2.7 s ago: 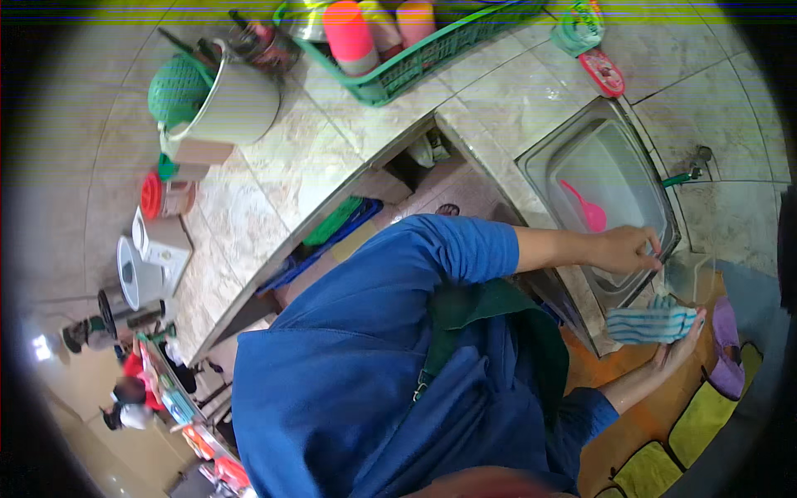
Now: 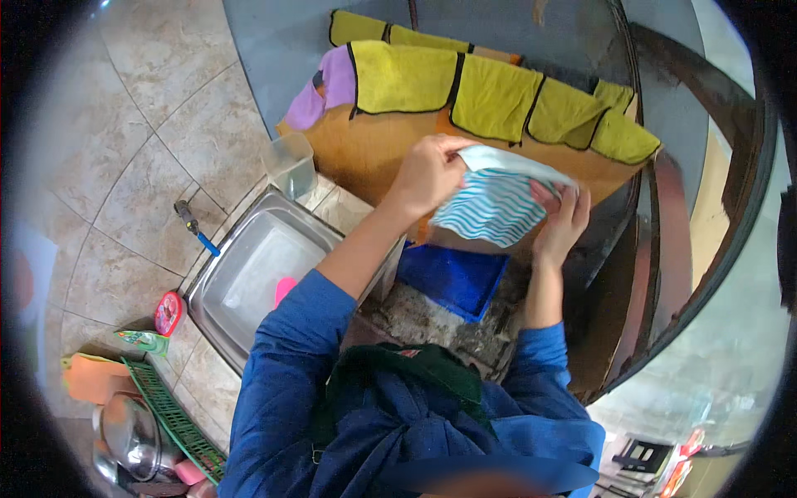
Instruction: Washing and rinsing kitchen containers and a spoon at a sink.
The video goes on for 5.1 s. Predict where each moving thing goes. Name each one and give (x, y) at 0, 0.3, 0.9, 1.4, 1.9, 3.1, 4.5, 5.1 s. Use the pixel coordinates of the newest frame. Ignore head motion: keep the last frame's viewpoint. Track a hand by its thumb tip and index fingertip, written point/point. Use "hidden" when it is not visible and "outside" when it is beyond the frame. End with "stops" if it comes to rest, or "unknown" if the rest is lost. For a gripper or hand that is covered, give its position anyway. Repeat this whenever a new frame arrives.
blue and white striped cloth: (496, 197) (520, 133) (486, 79) (501, 66) (550, 186) outside (195, 484) (195, 484)
left hand: (465, 160)/(476, 154) (471, 95)/(486, 88) (396, 174)/(405, 166) (296, 265)/(304, 266) (299, 370)/(295, 347) outside outside outside
right hand: (551, 184)/(549, 172) (517, 125)/(528, 104) (482, 46)/(487, 36) (530, 27)/(534, 23) (509, 265)/(486, 253) outside outside (362, 495)/(371, 493)

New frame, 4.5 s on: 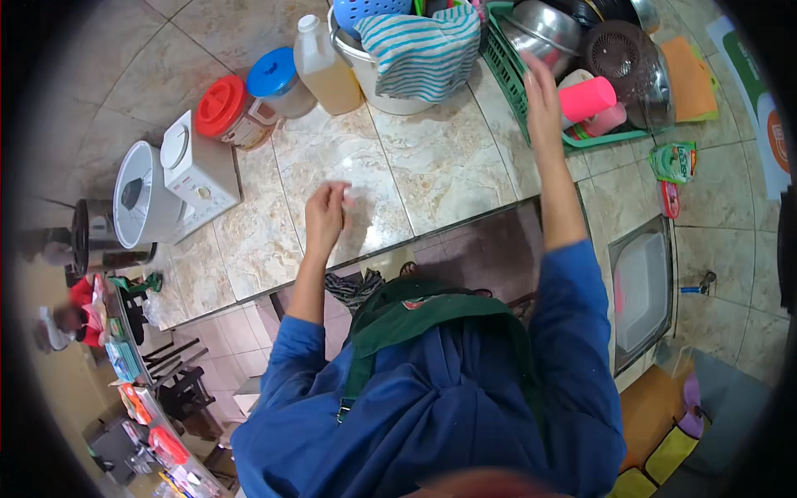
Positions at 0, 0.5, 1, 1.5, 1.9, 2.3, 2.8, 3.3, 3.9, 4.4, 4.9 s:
pink plastic spoon: (619, 296) (619, 296) (619, 296) (619, 296) (619, 296) (619, 296) (619, 296) (619, 296) (619, 296) (619, 296) (624, 271)
dark blue-green scouring pad: hidden hidden hidden hidden hidden hidden (690, 343) (709, 335) (725, 344) (715, 354) (713, 345)
small clear plastic container: (674, 357) (674, 357) (674, 357) (674, 357) (686, 338) (673, 338) (673, 339) (685, 336) (691, 339) (687, 337) (683, 335)
left hand: (340, 172)/(348, 172) (533, 154)/(520, 172) (637, 237)/(637, 228) (686, 260)/(687, 255) (690, 264)/(690, 260) (691, 266)/(692, 263) (693, 269)/(694, 267) (697, 277)/(698, 275) (715, 340)/(717, 334) (719, 352)/(718, 352) (670, 286)/(670, 286)
right hand: (526, 74)/(520, 56) (598, 296)/(586, 300) (687, 313)/(686, 312) (694, 336)/(694, 333) (700, 336)/(699, 332) (690, 328)/(685, 330) (695, 327)/(689, 329) (713, 335)/(711, 336) (729, 347)/(729, 347) (719, 352)/(720, 348) (718, 345)/(718, 340)

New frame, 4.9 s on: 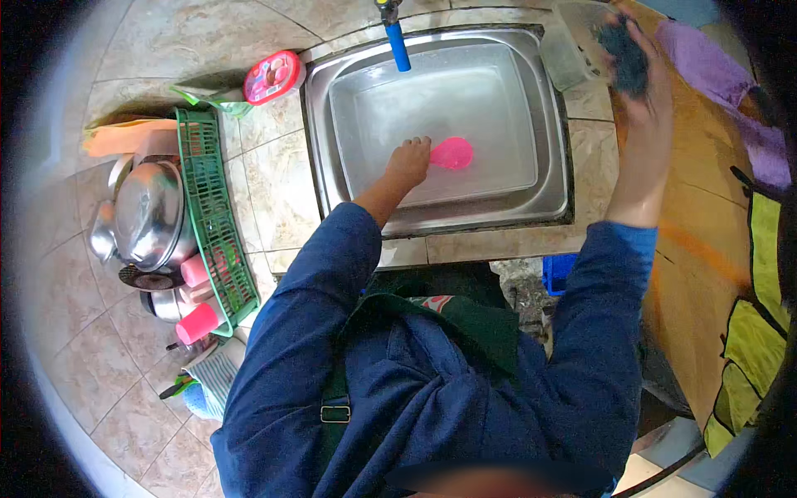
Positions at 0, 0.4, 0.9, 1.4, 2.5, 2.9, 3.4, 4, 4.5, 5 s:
pink plastic spoon: (443, 154) (453, 135) (432, 130) (397, 145) (348, 133) (322, 129) (354, 158) (351, 135) (350, 128) (303, 153)
dark blue-green scouring pad: (623, 57) (500, 119) (436, 119) (382, 142) (323, 218) (267, 229) (301, 203) (325, 197) (365, 168) (413, 173)
left hand: (430, 154)/(434, 146) (442, 151)/(445, 156) (416, 146)/(416, 148) (375, 189)/(386, 184) (284, 183)/(276, 158) (257, 200)/(270, 196) (283, 183)/(319, 185) (306, 158)/(328, 156) (314, 133)/(320, 126) (281, 144)/(288, 142)
right hand: (633, 36)/(614, 20) (502, 99)/(504, 90) (428, 98)/(422, 85) (368, 148)/(373, 136) (303, 195)/(315, 179) (273, 232)/(264, 227) (296, 202)/(294, 195) (331, 200)/(318, 184) (371, 181)/(369, 155) (409, 167)/(417, 163)

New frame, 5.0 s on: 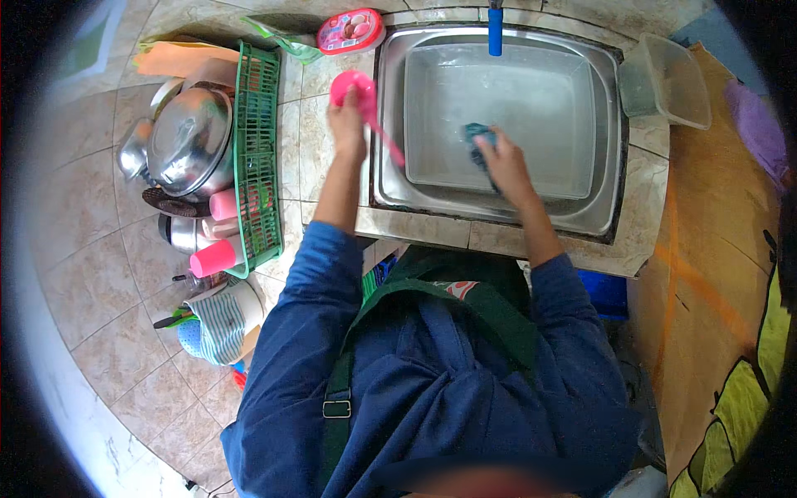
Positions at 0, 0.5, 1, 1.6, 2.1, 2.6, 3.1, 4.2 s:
pink plastic spoon: (364, 107) (331, 160) stops
large clear plastic tub: (498, 120) (498, 120) (501, 124) (498, 123) (496, 123) (493, 126) (491, 132) (495, 150)
dark blue-green scouring pad: (481, 144) (578, 156) (611, 208) (610, 166) (606, 125) (621, 117) (663, 184) (479, 143)
left hand: (352, 88)/(358, 88) (441, 156)/(434, 126) (473, 199)/(467, 188) (434, 157)/(427, 129) (491, 135)/(458, 132) (580, 169)/(543, 155) (631, 183)/(588, 165) (468, 190)/(443, 164)
right hand: (479, 137)/(485, 137) (589, 158)/(579, 147) (623, 217)/(626, 189) (504, 137)/(536, 123) (597, 138)/(618, 120) (636, 115)/(630, 97) (659, 203)/(677, 173) (483, 124)/(532, 136)

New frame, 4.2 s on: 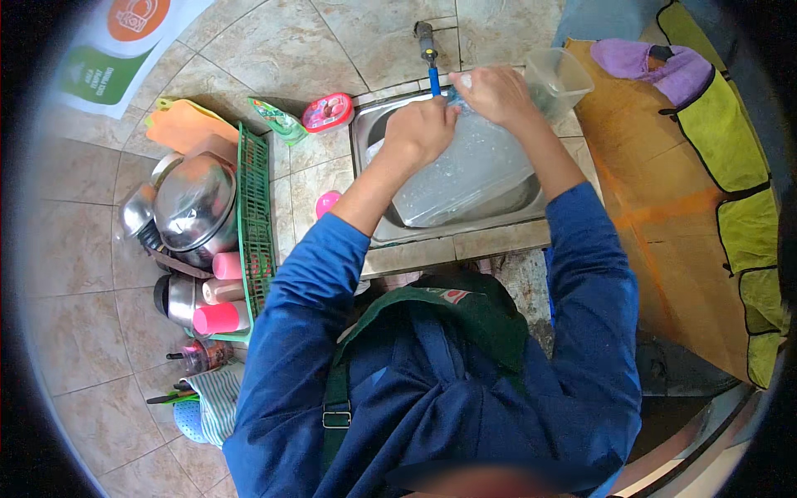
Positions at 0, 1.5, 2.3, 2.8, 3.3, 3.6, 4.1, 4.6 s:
large clear plastic tub: (461, 164) (460, 158) (455, 116) (468, 117) (461, 104) (457, 103) (487, 96) (481, 104)
dark blue-green scouring pad: (456, 95) (477, 85) (503, 109) (513, 120) (516, 76) (485, 149) (549, 64) (485, 165)
left hand: (458, 110)/(441, 114) (426, 123)/(404, 117) (411, 82)/(401, 112) (415, 86)/(402, 110) (416, 84)/(403, 111) (406, 87)/(391, 99) (435, 79)/(426, 111) (437, 90)/(426, 118)
right hand: (456, 77)/(478, 89) (473, 67)/(492, 84) (502, 65)/(485, 67) (506, 112)/(500, 107) (502, 97)/(513, 76) (474, 161)/(481, 146) (547, 65)/(540, 58) (482, 168)/(472, 160)

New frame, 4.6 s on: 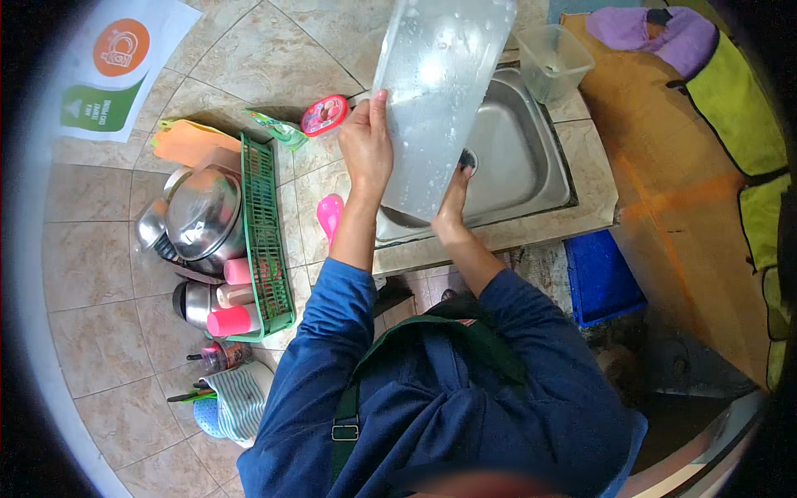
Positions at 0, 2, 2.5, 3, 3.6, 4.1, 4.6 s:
large clear plastic tub: (438, 97) (392, 168) (382, 205) (341, 226) (344, 244) (347, 268) (344, 256)
dark blue-green scouring pad: (466, 161) hidden (418, 133) (356, 213) (372, 214) (356, 300) (367, 257)
left hand: (378, 92)/(376, 122) (367, 220)/(331, 190) (328, 241)/(318, 228) (319, 257)/(315, 244) (317, 263)/(315, 249) (315, 276)/(308, 261) (312, 270)/(309, 257)
right hand: (461, 164)/(454, 156) (539, 68)/(536, 65) (415, 129)/(406, 126) (355, 212)/(349, 200) (363, 236)/(350, 216) (360, 302)/(359, 300) (372, 263)/(369, 247)

